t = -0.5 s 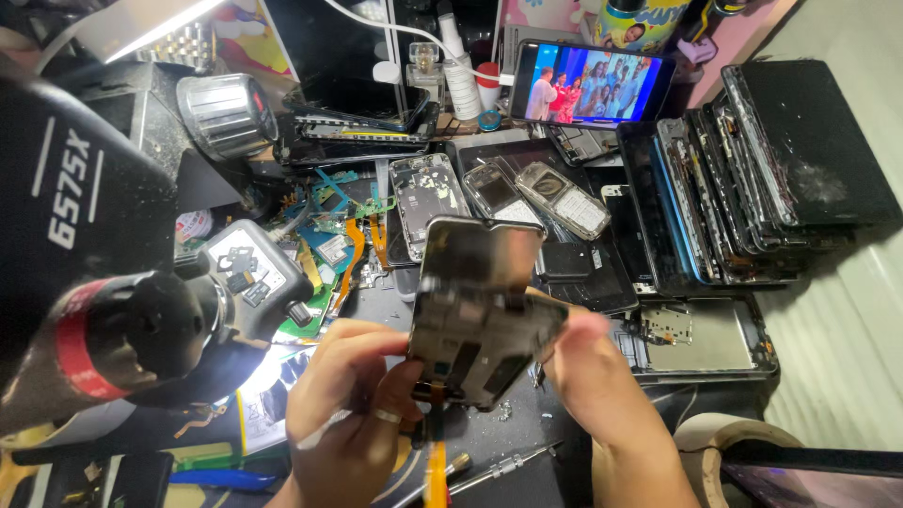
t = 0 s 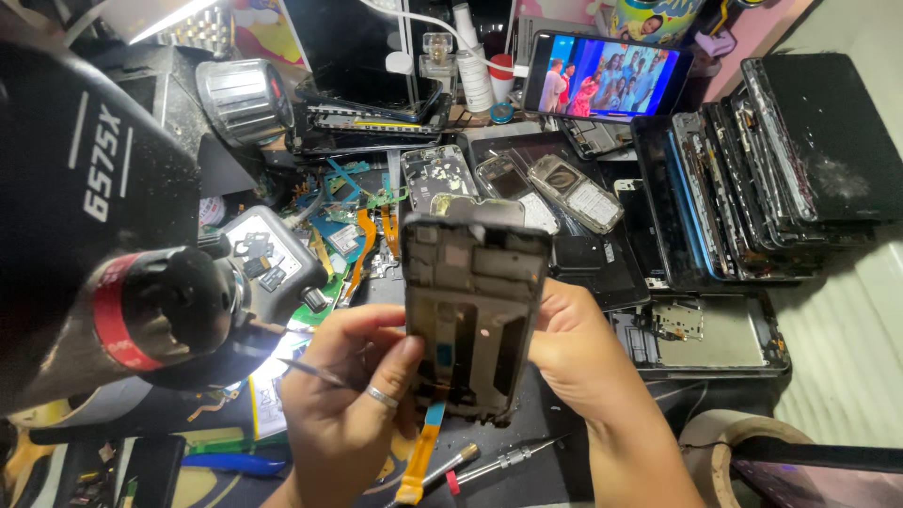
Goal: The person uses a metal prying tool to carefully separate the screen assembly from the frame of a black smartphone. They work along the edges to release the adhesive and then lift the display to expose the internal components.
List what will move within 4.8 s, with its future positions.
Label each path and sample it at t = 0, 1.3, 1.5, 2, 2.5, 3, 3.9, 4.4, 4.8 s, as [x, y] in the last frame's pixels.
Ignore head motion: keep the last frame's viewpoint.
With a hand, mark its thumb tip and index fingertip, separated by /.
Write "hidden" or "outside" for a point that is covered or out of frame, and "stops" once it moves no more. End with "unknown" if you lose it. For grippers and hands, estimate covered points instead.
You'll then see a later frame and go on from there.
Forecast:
smartphone display panel with orange flex cable: [477, 289] [488, 259] [501, 269] [531, 258] [528, 270] [536, 239] [508, 271] [496, 245] [511, 237]
black smartphone frame: [470, 327] [450, 417] [456, 412] [458, 416] [450, 410] [439, 409] [486, 381] [475, 428] [464, 428]
thin metal prying tool: [310, 370] hidden hidden hidden hidden [313, 407] [311, 409] [329, 427] hidden
left hand: [409, 355]/[404, 325] [394, 402]/[405, 374] [408, 398]/[407, 376] [414, 398]/[407, 383] [404, 391]/[402, 368] [407, 393]/[393, 328] [412, 373]/[400, 326] [417, 370]/[418, 353] [406, 384]/[415, 375]
right hand: [493, 332]/[479, 304] [470, 339]/[470, 304] [480, 331]/[459, 314] [479, 328]/[465, 297] [461, 360]/[452, 303] [463, 346]/[462, 283] [456, 363]/[431, 331] [470, 338]/[452, 331] [482, 318]/[473, 313]

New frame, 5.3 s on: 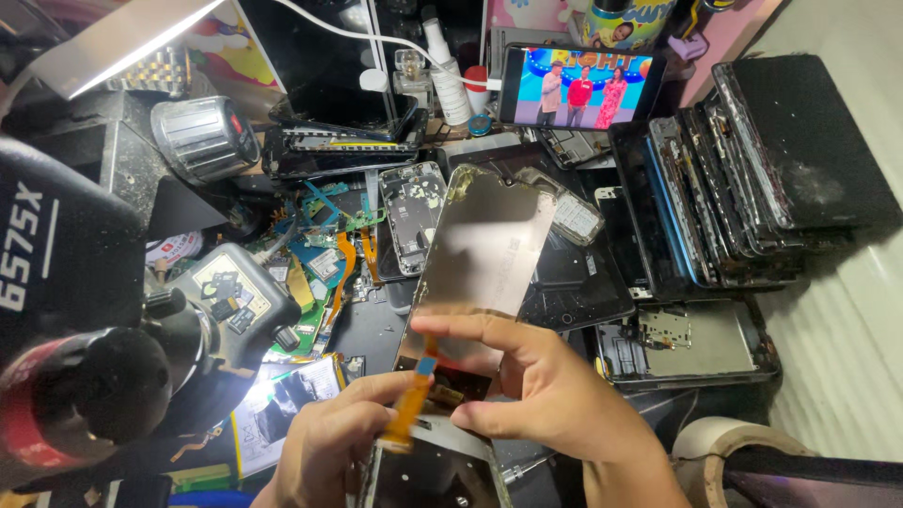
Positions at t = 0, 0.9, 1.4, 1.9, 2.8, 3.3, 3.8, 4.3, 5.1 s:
smartphone display panel with orange flex cable: [480, 275] [487, 276] [481, 279] [485, 277] [482, 275] [501, 263] [483, 270] [471, 278] [499, 267]
left hand: [409, 466]/[376, 413] [411, 454]/[381, 425] [395, 443]/[386, 423] [396, 446]/[374, 421] [400, 442]/[380, 421] [397, 441]/[400, 406] [409, 444]/[411, 454] [406, 448]/[396, 442] [439, 442]/[436, 432]
right hand: [458, 421]/[425, 328] [478, 403]/[424, 329] [479, 388]/[434, 333] [465, 408]/[428, 347] [435, 404]/[478, 387] [447, 366]/[487, 356] [454, 377]/[501, 336] [457, 382]/[459, 361] [429, 376]/[453, 351]

